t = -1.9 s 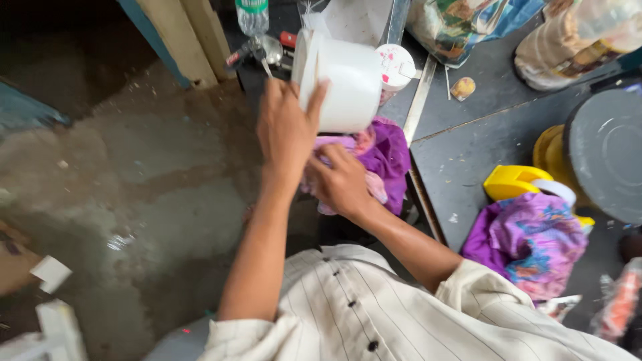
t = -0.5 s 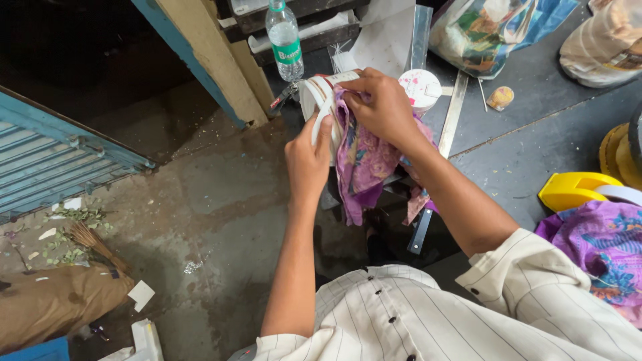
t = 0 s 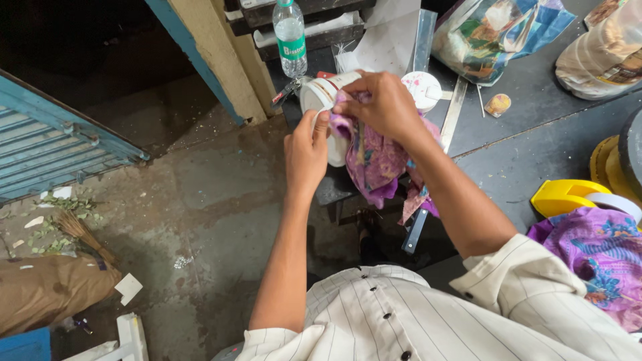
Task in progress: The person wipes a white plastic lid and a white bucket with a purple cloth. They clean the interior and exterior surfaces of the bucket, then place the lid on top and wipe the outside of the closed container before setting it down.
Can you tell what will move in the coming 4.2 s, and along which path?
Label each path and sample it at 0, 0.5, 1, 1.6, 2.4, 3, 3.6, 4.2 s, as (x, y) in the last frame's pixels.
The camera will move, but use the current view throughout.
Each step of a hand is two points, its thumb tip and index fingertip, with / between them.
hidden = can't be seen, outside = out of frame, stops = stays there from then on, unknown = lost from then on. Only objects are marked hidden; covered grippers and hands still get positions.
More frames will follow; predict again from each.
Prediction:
white bucket with red label: (331, 108) (325, 106) (329, 104) (343, 117) (346, 144) (336, 155) (341, 149) (356, 151)
purple floral wiping cloth: (379, 160) (375, 174) (380, 174) (393, 177) (392, 184) (379, 178) (374, 192) (401, 182)
left hand: (324, 110)/(325, 121) (338, 112)/(320, 131) (336, 107)/(294, 100) (337, 118)/(323, 101) (337, 105)/(320, 125) (342, 125)/(324, 134) (354, 182)/(336, 141) (349, 185)/(329, 147)
right hand: (340, 111)/(345, 94) (361, 118)/(354, 103) (355, 144)/(353, 133) (364, 161)/(370, 157) (368, 161)/(362, 147) (348, 121)/(353, 117) (360, 134)/(359, 127) (358, 188)/(349, 168)

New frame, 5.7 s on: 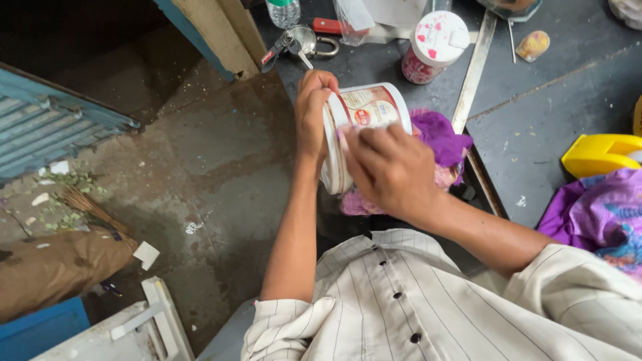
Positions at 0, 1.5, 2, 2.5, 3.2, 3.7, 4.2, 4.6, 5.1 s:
white bucket with red label: (359, 122) (343, 153) (362, 126) (355, 134) (357, 108) (369, 101) (364, 132) (351, 127) (361, 164)
purple floral wiping cloth: (426, 150) (392, 169) (430, 161) (445, 159) (447, 147) (453, 151) (414, 151) (434, 163) (385, 133)
left hand: (323, 89)/(332, 95) (328, 114)/(330, 108) (339, 112)/(337, 102) (307, 92)/(319, 100) (347, 110)/(335, 106) (385, 152)/(370, 139) (379, 148)/(369, 142) (325, 113)/(320, 109) (414, 200)/(407, 193)
right hand: (353, 155)/(349, 136) (348, 94)/(353, 90) (367, 145)/(363, 119) (378, 156)/(379, 135) (385, 93)/(388, 72) (377, 132)/(369, 104) (351, 93)/(354, 87) (384, 149)/(387, 137) (329, 130)/(329, 123)

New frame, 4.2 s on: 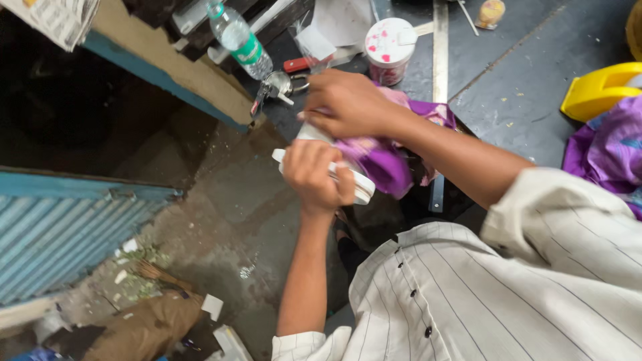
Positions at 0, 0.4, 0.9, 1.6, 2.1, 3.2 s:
white bucket with red label: (326, 152) (316, 152) (337, 179) (316, 158) (331, 153) outside
purple floral wiping cloth: (386, 150) (405, 156) (363, 141) (403, 142) (408, 152) (408, 152)
left hand: (343, 162)/(336, 159) (288, 149)/(284, 146) (395, 196)/(387, 191) (276, 166)/(281, 163) (227, 186)/(267, 181) (556, 81)/(541, 78)
right hand: (310, 122)/(313, 115) (357, 159)/(354, 148) (312, 157)/(312, 150) (354, 162)/(343, 147) (402, 232)/(403, 133) unknown

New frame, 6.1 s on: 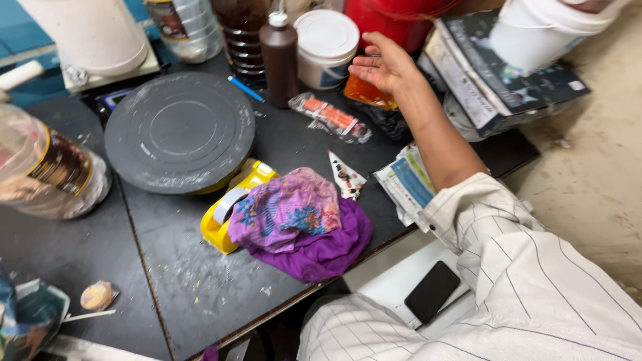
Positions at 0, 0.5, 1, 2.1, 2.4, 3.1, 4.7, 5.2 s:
purple floral wiping cloth: (209, 354) (209, 354) outside outside outside outside outside outside
white lidded bucket with blue label: (325, 48) (320, 57) (335, 56) outside outside outside stops
right hand: (369, 28)/(370, 44) (333, 51)/(334, 58) (368, 46)/(362, 41) outside outside outside outside outside

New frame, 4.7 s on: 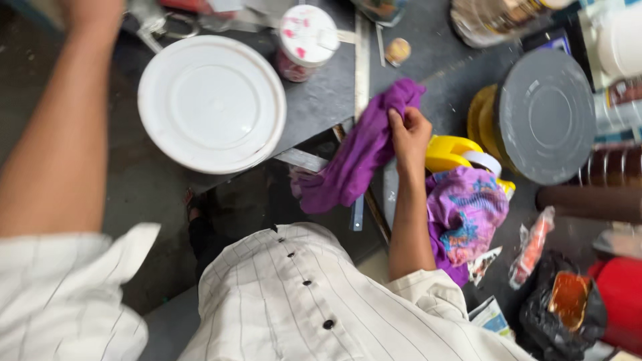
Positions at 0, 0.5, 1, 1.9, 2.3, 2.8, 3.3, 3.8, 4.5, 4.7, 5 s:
purple floral wiping cloth: (361, 150) (371, 128) (379, 145) (411, 136) (398, 140) (380, 137) (344, 111) (293, 135) (311, 121) (313, 132) (302, 170)
white lidded bucket with blue label: (213, 104) (213, 104) (213, 104) (213, 104) (213, 104) (213, 104) (213, 104) (239, 91) (245, 88) (251, 96) (251, 106)
clear water bottle with green label: hidden (291, 18) (362, 73) (395, 47) outside outside outside outside stops
right hand: (395, 106)/(404, 108) (423, 104)/(403, 87) (435, 113)/(416, 95) (465, 115)/(462, 98) (460, 106)/(450, 107) (431, 93)/(422, 104) (357, 75)/(352, 78) (256, 167)/(252, 152) (307, 125)/(318, 98) (307, 105)/(309, 83) (294, 86)/(295, 64)

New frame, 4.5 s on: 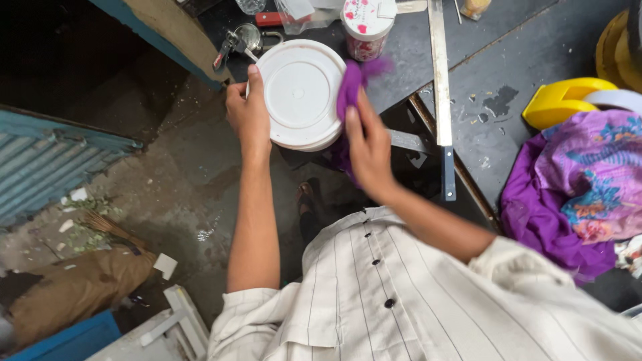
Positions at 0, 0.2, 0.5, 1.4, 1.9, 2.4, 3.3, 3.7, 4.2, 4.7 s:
purple floral wiping cloth: (351, 105) (358, 117) (357, 157) (343, 178) (324, 184) (317, 187) (331, 144) (351, 160) (391, 128) (369, 111)
white lidded bucket with blue label: (299, 95) (302, 101) (302, 111) (309, 107) (282, 121) (279, 116) (272, 91) (275, 83) (296, 66) (307, 68)
left hand: (253, 68)/(256, 87) (256, 93)/(256, 109) (268, 84)/(239, 71) (270, 93)/(264, 78) (241, 111)/(234, 99) (246, 125)/(231, 118) (226, 81)/(221, 73) (230, 76)/(229, 65) (239, 63)/(236, 52) (245, 59)/(243, 47)
right hand: (347, 109)/(354, 82) (347, 91)/(347, 71) (332, 78)/(332, 58) (353, 129)/(364, 95) (333, 162)/(339, 123) (319, 159)/(329, 121) (300, 126)/(315, 94) (316, 82)/(329, 53) (327, 89)/(347, 58) (331, 63)/(345, 37)

